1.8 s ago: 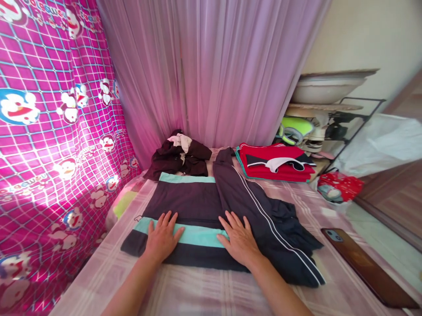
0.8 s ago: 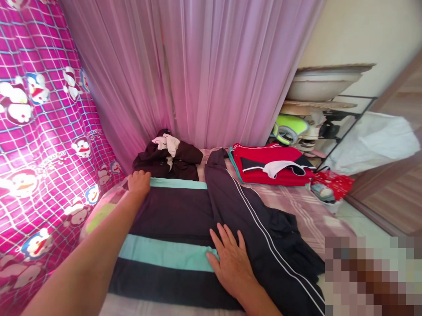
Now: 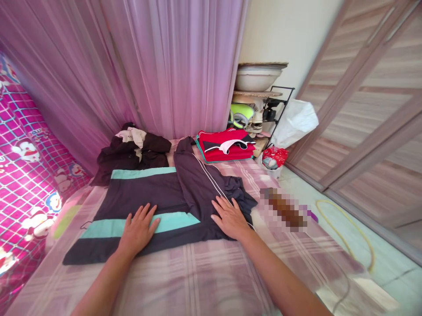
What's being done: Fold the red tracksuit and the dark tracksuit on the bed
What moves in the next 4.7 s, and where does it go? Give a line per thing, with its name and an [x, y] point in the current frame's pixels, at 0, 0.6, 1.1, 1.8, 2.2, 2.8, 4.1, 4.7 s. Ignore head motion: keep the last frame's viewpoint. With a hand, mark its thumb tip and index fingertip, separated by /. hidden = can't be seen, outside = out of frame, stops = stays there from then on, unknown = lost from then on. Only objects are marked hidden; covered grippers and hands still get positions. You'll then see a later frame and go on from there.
left hand: [156, 219]/[156, 206] [157, 220]/[156, 207] [159, 220]/[157, 208] [143, 227]/[140, 213] [127, 231]/[119, 218] [126, 230]/[118, 217] [121, 243]/[127, 237] [135, 253]/[131, 235]
right hand: [212, 213]/[211, 200] [214, 216]/[211, 205] [216, 216]/[213, 206] [214, 214]/[212, 204] [183, 230]/[184, 211] [218, 223]/[215, 209] [217, 222]/[214, 209] [220, 235]/[214, 224]

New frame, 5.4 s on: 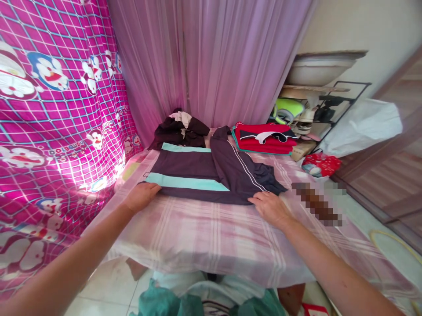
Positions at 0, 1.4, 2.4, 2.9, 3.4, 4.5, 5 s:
left hand: [154, 193]/[161, 191] [175, 183]/[174, 178] stops
right hand: [256, 202]/[247, 200] [242, 189]/[239, 185] stops

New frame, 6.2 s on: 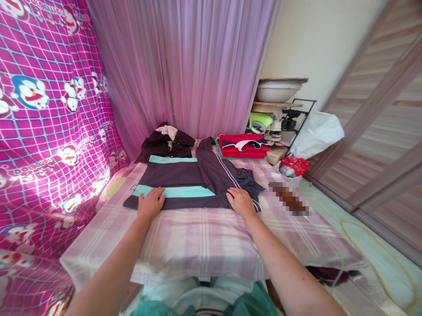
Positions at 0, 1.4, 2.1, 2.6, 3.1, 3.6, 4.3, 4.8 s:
dark tracksuit jacket with teal stripes: [195, 177] [197, 177] [208, 175] [205, 176] [203, 177] [206, 178] stops
left hand: [163, 194]/[165, 189] [162, 194]/[163, 190] [203, 159]/[203, 159] [215, 154]/[217, 156] [188, 149]/[189, 150] [152, 180]/[156, 179] [142, 191]/[147, 191] [140, 194]/[145, 195]
right hand: [228, 193]/[226, 190] [241, 182]/[237, 184] [235, 179]/[233, 184] [235, 179]/[233, 184] [233, 180]/[232, 180] [239, 193]/[232, 190] [242, 195]/[234, 197] [242, 194]/[236, 197]

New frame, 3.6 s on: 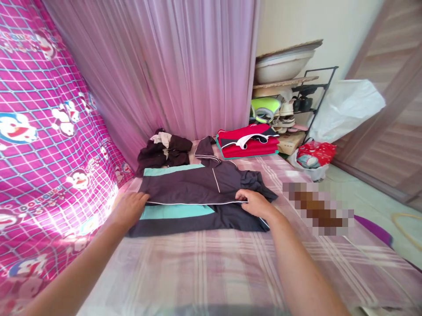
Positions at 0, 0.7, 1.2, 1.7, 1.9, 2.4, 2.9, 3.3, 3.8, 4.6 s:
dark tracksuit jacket with teal stripes: [201, 193] [202, 195] [200, 195] [193, 197] stops
left hand: [143, 201]/[148, 198] [133, 216]/[140, 213] [130, 220]/[137, 219] [154, 201]/[159, 197] [175, 203]/[173, 194] [177, 205]/[175, 195] [207, 200]/[206, 192] [195, 198]/[196, 189] [188, 197]/[188, 187] [168, 203]/[166, 195]
right hand: [245, 205]/[236, 201] [249, 208]/[239, 211] [249, 206]/[242, 210] [234, 190]/[233, 193] [193, 190]/[191, 181] [220, 206]/[220, 196] [235, 211]/[234, 200] [235, 211]/[235, 200] [206, 197]/[207, 185] [196, 208]/[198, 196]

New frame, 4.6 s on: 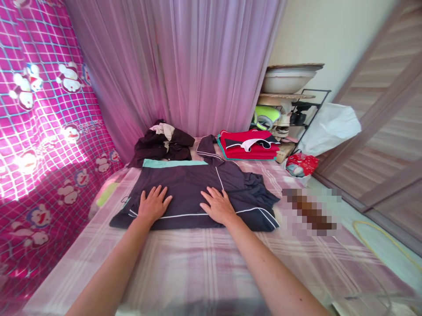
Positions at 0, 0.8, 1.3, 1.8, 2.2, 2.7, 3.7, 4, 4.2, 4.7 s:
left hand: [170, 197]/[166, 188] [164, 196]/[160, 188] [158, 201]/[152, 191] [156, 202]/[151, 191] [171, 195]/[167, 187] [174, 201]/[175, 197] [172, 201]/[174, 201] [173, 202]/[175, 199] [162, 217]/[162, 214] [122, 228]/[132, 224]

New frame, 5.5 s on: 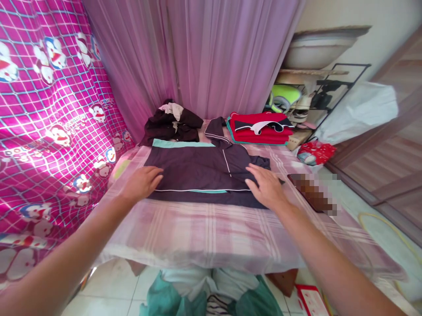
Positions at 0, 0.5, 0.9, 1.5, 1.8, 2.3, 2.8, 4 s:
left hand: [162, 177]/[164, 173] [179, 176]/[177, 168] [173, 176]/[168, 167] [171, 175]/[170, 171] [171, 175]/[169, 171] stops
right hand: [247, 180]/[243, 169] [231, 186]/[230, 177] [233, 186]/[232, 177] [235, 169]/[233, 164] [257, 162]/[252, 159] [266, 161]/[261, 160] [268, 161]/[269, 160] [268, 163]/[272, 166]

